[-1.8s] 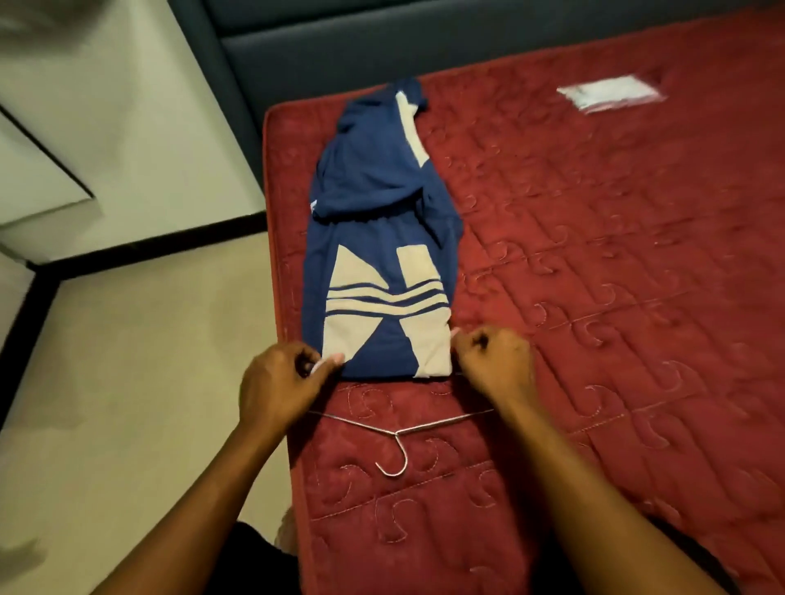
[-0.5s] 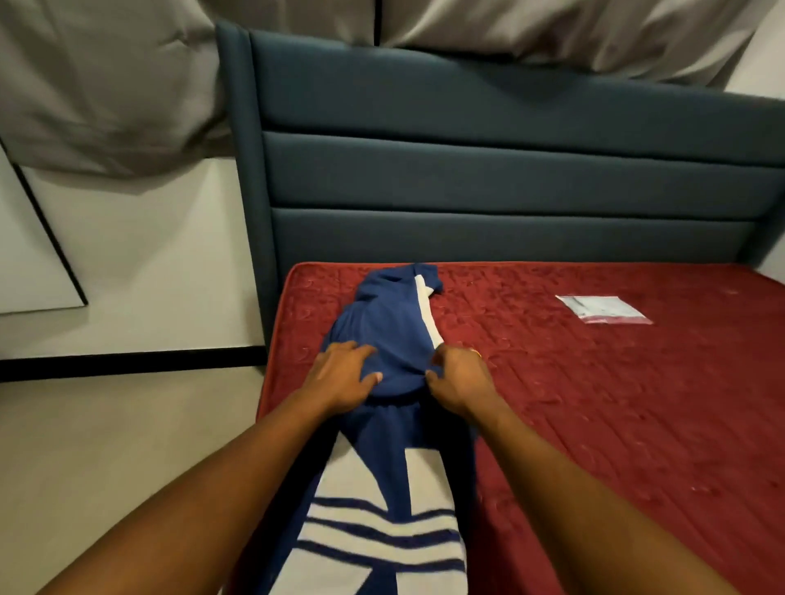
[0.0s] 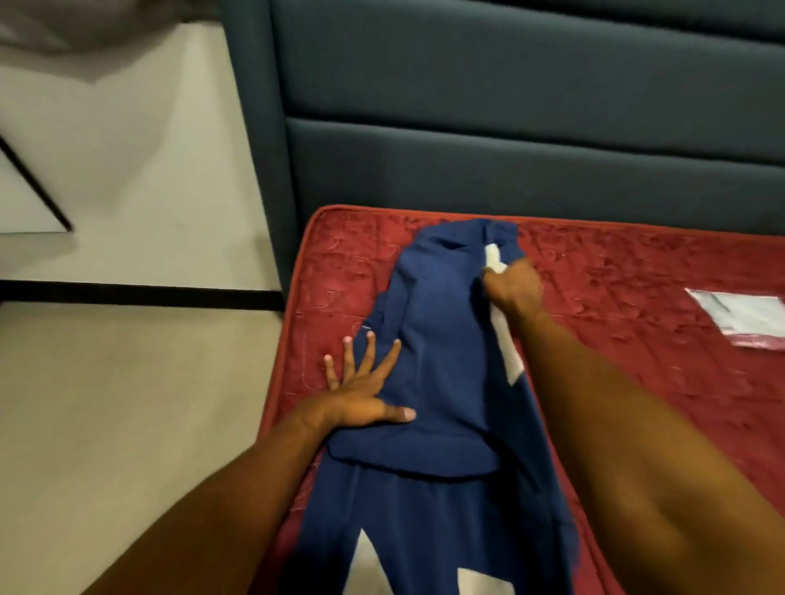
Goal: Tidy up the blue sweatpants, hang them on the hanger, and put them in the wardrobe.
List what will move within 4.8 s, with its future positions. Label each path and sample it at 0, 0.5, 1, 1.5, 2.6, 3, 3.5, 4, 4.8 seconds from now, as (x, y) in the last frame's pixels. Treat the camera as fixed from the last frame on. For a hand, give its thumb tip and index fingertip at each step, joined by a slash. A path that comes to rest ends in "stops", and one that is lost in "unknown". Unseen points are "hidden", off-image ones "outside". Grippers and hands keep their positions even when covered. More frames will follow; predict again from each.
blue sweatpants with white logo: (439, 429) (439, 446) (429, 555) outside outside outside outside outside outside
left hand: (414, 418)/(397, 343) (409, 361)/(410, 347) (378, 462)/(370, 474) outside outside outside outside outside unknown
right hand: (484, 269)/(504, 275) (519, 300)/(519, 313) (436, 463)/(456, 469) outside outside outside outside outside unknown

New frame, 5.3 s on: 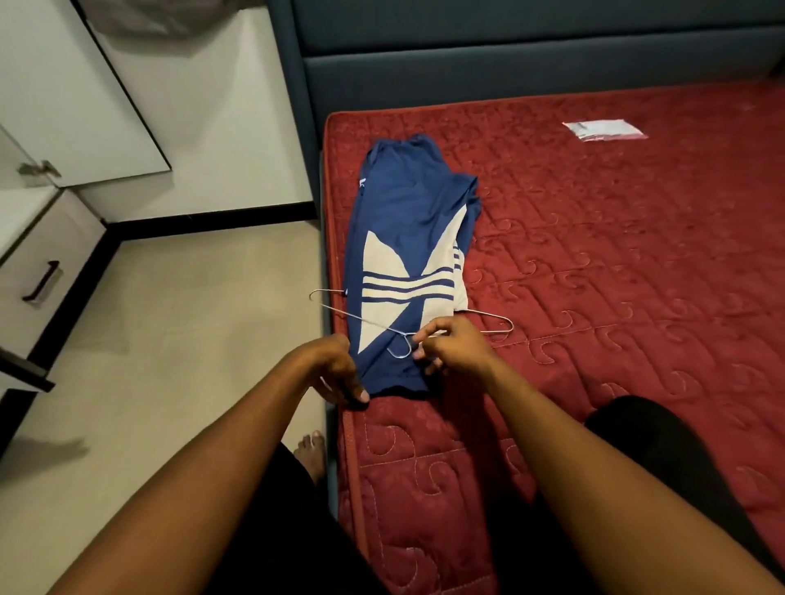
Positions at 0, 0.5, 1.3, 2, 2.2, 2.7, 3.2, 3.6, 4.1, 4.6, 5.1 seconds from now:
blue sweatpants with white logo: (407, 261) (406, 307) (402, 323) (406, 283) (404, 167) outside outside outside outside outside hidden
metal wire hanger: (405, 332) (406, 335) (406, 335) (409, 179) (408, 39) outside outside outside hidden hidden hidden
left hand: (368, 403)/(359, 384) (363, 424)/(337, 433) (341, 355)/(325, 360) (371, 192)/(374, 187) (366, 57)/(366, 52) outside outside outside unknown
right hand: (424, 346)/(420, 349) (442, 423)/(446, 427) (451, 367)/(463, 365) (435, 193)/(434, 194) (440, 58)/(439, 57) outside outside outside unknown

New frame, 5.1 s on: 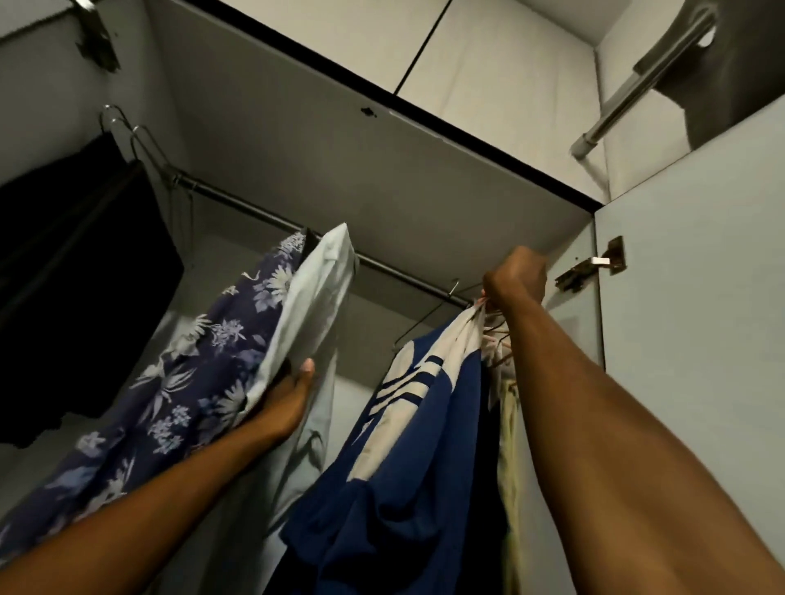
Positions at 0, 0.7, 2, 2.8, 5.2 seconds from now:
blue sweatpants with white logo: (411, 454) (395, 465) outside hidden hidden
left hand: (308, 358)/(299, 364) (383, 411)/(370, 397) unknown

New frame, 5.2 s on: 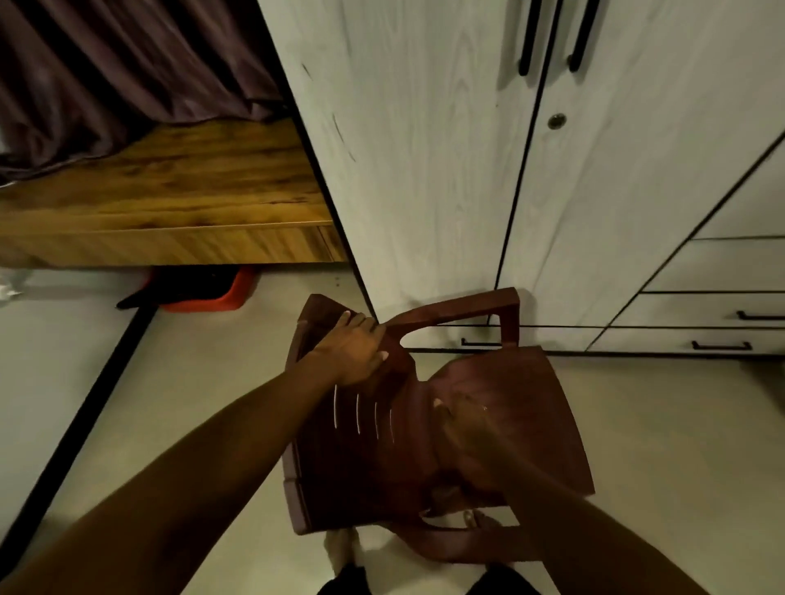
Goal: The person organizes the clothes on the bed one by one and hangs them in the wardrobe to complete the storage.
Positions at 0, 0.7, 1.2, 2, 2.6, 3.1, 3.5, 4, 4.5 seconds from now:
maroon plastic chair: (423, 423) (339, 420) (272, 500) outside outside outside (40, 347) (101, 289) (136, 271)
left hand: (385, 352)/(381, 325) (340, 333)/(347, 317) (290, 382)/(289, 366) (30, 555)/(28, 552) outside (28, 438)/(14, 449) (72, 355)/(63, 363) (111, 301)/(107, 309) (132, 269)/(131, 275)
right hand: (439, 399)/(450, 405) (350, 485)/(362, 498) (334, 584)/(350, 586) outside (178, 569)/(199, 564) (177, 455)/(187, 457) (207, 368)/(221, 372) (234, 301)/(249, 308) (252, 269)/(264, 272)

